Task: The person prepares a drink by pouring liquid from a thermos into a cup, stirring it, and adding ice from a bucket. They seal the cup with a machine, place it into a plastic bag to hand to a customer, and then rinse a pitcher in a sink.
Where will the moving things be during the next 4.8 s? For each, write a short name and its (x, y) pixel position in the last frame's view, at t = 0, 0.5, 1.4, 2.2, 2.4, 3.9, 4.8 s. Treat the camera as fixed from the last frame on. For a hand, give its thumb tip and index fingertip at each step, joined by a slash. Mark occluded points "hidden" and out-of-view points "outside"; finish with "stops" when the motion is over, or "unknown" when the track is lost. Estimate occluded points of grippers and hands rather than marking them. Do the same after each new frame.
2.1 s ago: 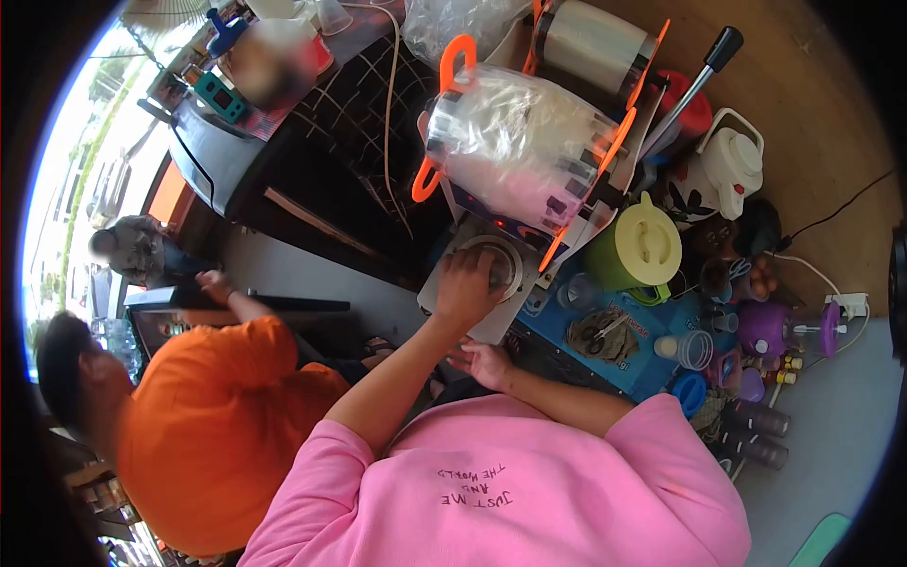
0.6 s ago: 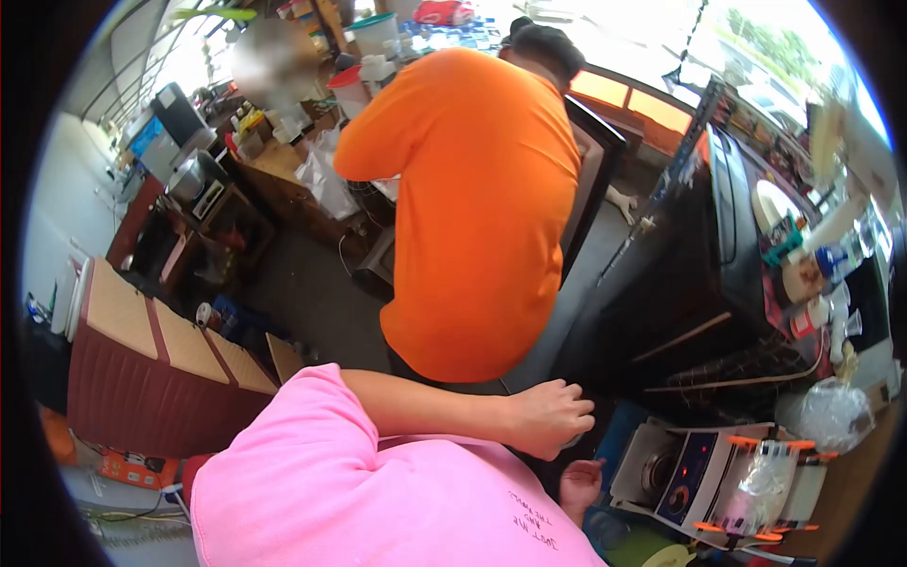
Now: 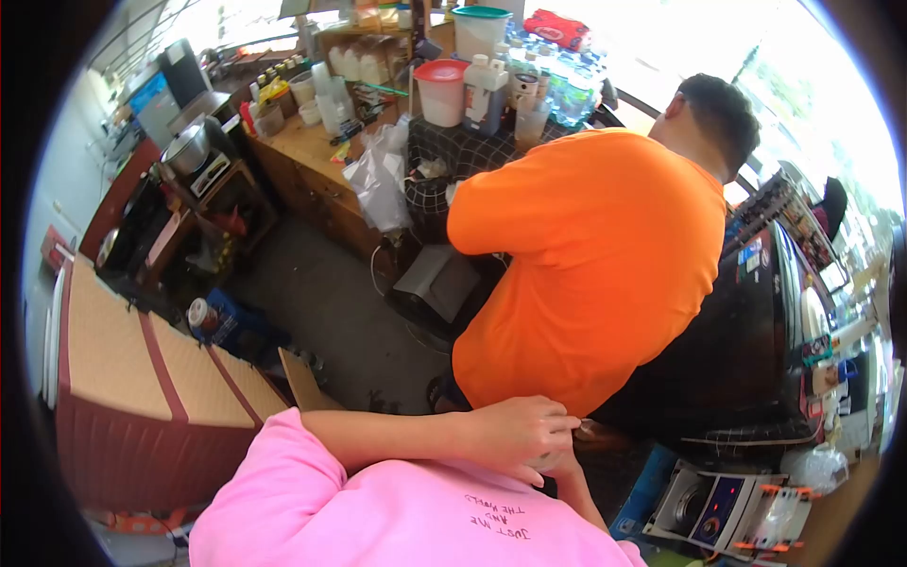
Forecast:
sealed plastic drink cup: (637, 510) (608, 522) outside hidden hidden hidden hidden
left hand: (539, 469)/(560, 441) (578, 470)/(586, 451) (563, 456)/(567, 447) (583, 447)/(595, 413) (573, 445)/(578, 410) (422, 308)/(415, 306) (399, 157)/(397, 148)
right hand: (512, 444)/(520, 419) (584, 520)/(617, 505) outside (610, 562)/outside (612, 545)/(618, 551) (583, 462)/(588, 456) (528, 372)/(526, 377)

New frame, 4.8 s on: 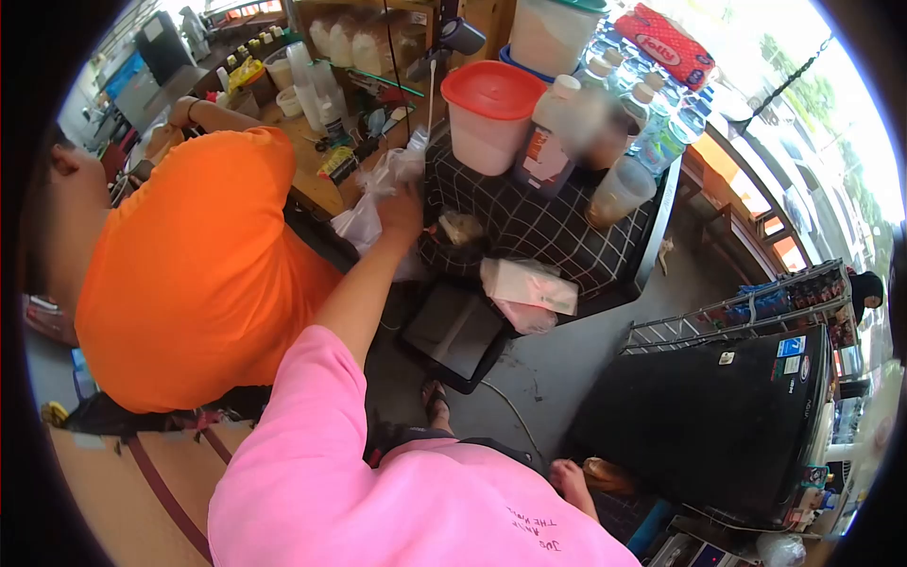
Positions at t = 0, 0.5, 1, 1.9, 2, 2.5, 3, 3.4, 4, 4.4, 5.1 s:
clear plastic carrier bag: hidden hidden hidden hidden hidden (387, 213) (393, 217) (398, 226) (403, 232) (413, 258) (568, 409)
left hand: (412, 198)/(409, 182) (395, 227)/(392, 223) (379, 244)/(384, 233) (369, 251)/(369, 248) (368, 252)/(368, 248) (371, 251)/(369, 249) (385, 234)/(381, 231) (383, 231)/(377, 234) (389, 237)/(378, 238) (390, 236)/(383, 236) (554, 390)/(562, 384)
right hand: (556, 459)/(553, 461) (407, 256)/(407, 245) (385, 211)/(393, 201) (377, 212)/(391, 199) (378, 214)/(389, 208) (385, 227)/(393, 231) (391, 236)/(395, 244) (401, 239)/(408, 253) (412, 266)/(414, 276) (416, 302)/(421, 304) (565, 477)/(567, 487)

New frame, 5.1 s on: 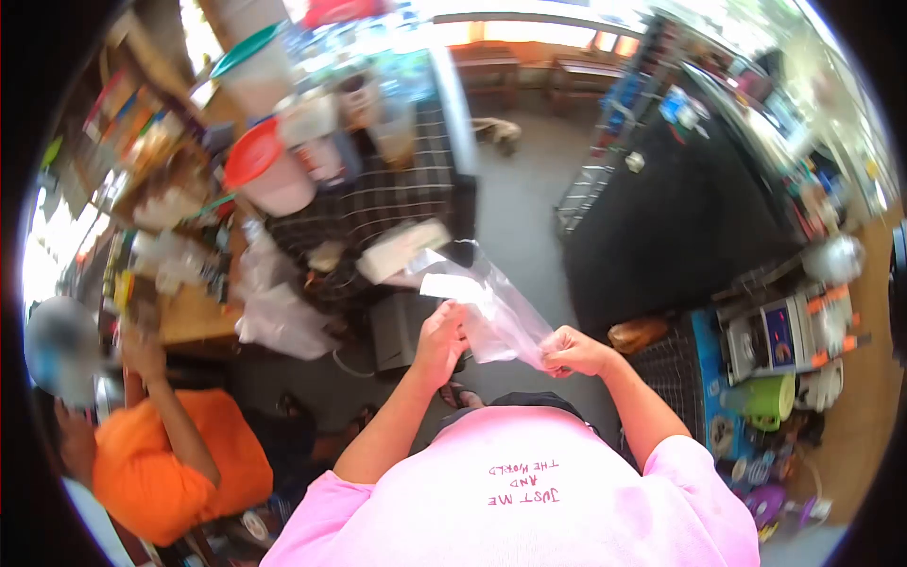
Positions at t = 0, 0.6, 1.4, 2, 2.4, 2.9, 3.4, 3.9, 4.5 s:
sealed plastic drink cup: hidden (734, 469) (734, 469) (734, 469) (741, 468) (733, 491) (729, 463) (716, 437) (668, 420)
clear plastic carrier bag: (489, 309) (734, 434) (744, 471) (715, 512) (717, 506) (742, 489) (729, 484) (740, 453) (705, 422)
left hand: (459, 304)/(469, 295) (752, 431)/(741, 426) (759, 456)/(755, 454) (740, 480)/(750, 467) (748, 473)/(751, 460) (734, 496)/(743, 490) (728, 475)/(734, 471) (722, 460)/(726, 446) (685, 440)/(676, 421)
right hand: (546, 361)/(555, 368) (727, 448)/(727, 431) (740, 483)/(738, 480) (712, 529)/(716, 526) (716, 519)/(724, 513) (750, 489)/(753, 475) (724, 501)/(723, 500) (764, 470)/(757, 471) (743, 400)/(730, 412)

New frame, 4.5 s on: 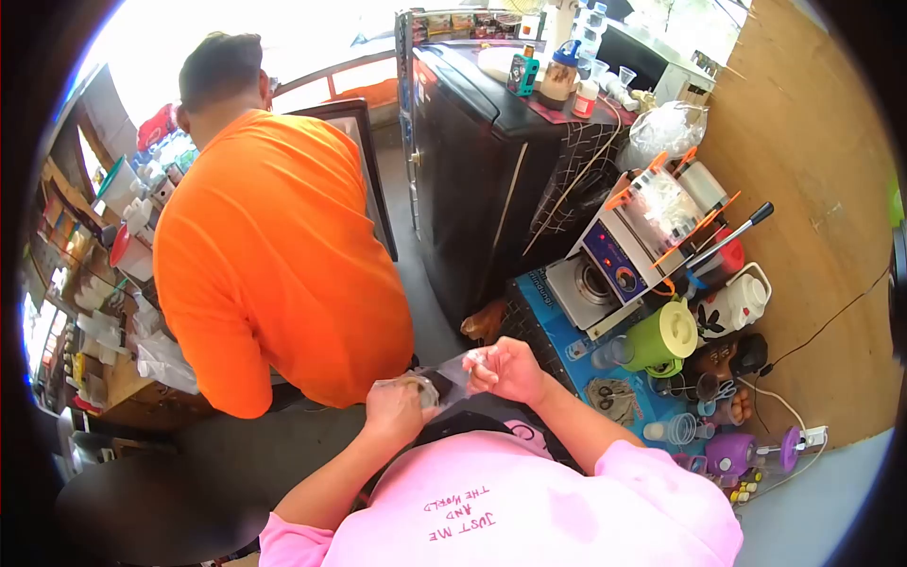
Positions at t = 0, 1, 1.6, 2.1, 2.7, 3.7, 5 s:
sealed plastic drink cup: (424, 388) (531, 335) (534, 319) (531, 302) (490, 256) (307, 141) (250, 114)
clear plastic carrier bag: (445, 380) (535, 335) (536, 320) (532, 302) (490, 253) (308, 140) (250, 115)
black drinking straw: hidden hidden hidden (593, 161) (499, 112) (297, 116) hidden
left hand: (437, 406)/(419, 385) (604, 174)/(606, 173) (588, 173)/(592, 163) (600, 162)/(597, 155) (499, 105)/(496, 101) (300, 115)/(294, 114) (275, 110)/(271, 111)
right hand: (493, 343)/(465, 361) (542, 332)/(545, 341) (546, 311)/(550, 322) (540, 287)/(546, 298) (490, 246)/(483, 229) (288, 119)/(280, 92) (236, 95)/(240, 96)

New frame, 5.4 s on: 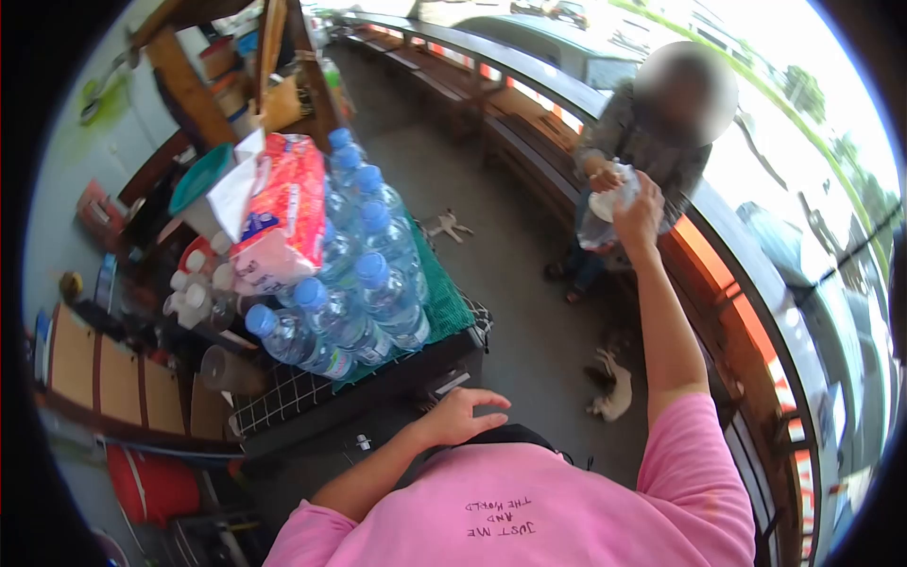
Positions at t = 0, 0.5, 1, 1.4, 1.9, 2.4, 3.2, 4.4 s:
sealed plastic drink cup: (601, 214) (597, 188) (597, 188) hidden hidden hidden hidden hidden
clear plastic carrier bag: (607, 207) (600, 186) (600, 186) hidden hidden hidden hidden hidden
left hand: (503, 419)/(506, 402) (398, 414)/(397, 400) (396, 401)/(392, 402) (387, 479)/(385, 476) (311, 552)/(310, 549) outside (187, 482)/(188, 482) (179, 258)/(181, 258)
right hand: (623, 191)/(639, 168) (538, 334)/(539, 323) (491, 327)/(490, 329) (331, 474)/(330, 476) (242, 505)/(241, 503) (232, 473)/(237, 469) (182, 433)/(187, 424) (214, 252)/(223, 249)

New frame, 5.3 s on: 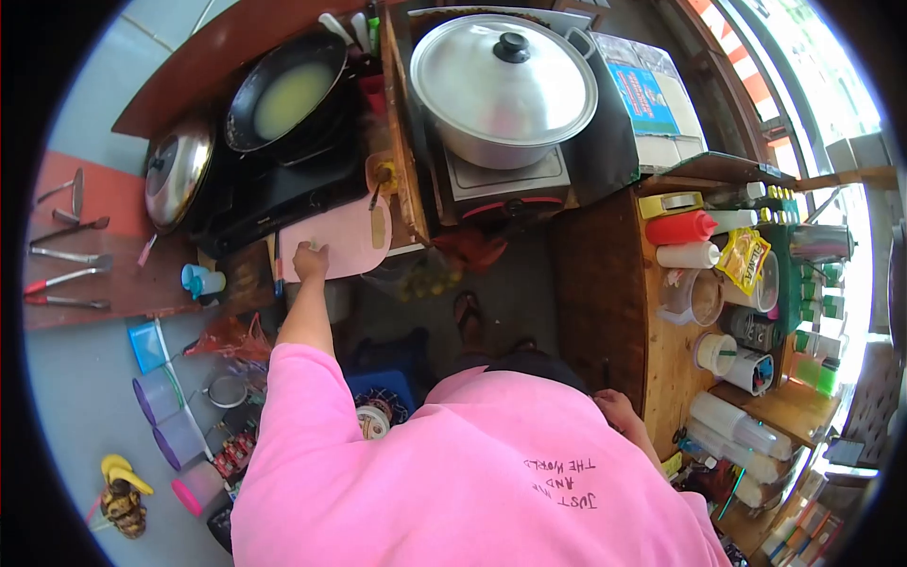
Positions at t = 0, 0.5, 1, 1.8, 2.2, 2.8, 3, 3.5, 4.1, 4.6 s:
left hand: (326, 242)/(310, 239) (320, 232)/(311, 234) (402, 261)/(398, 256) (436, 272)/(438, 273) (421, 266)/(417, 269) (454, 242)/(449, 240) (458, 247)/(455, 250) (466, 255)/(465, 254) (459, 298)/(465, 291) (438, 316)/(439, 308)
right hand: (595, 396)/(596, 393) (611, 397)/(610, 394) (600, 419)/(600, 416) (587, 415)/(587, 412) (604, 419)/(602, 413) (588, 436)/(586, 431) (583, 435)/(582, 430) (583, 439)/(582, 434) (591, 439)/(589, 435) (603, 445)/(602, 441)

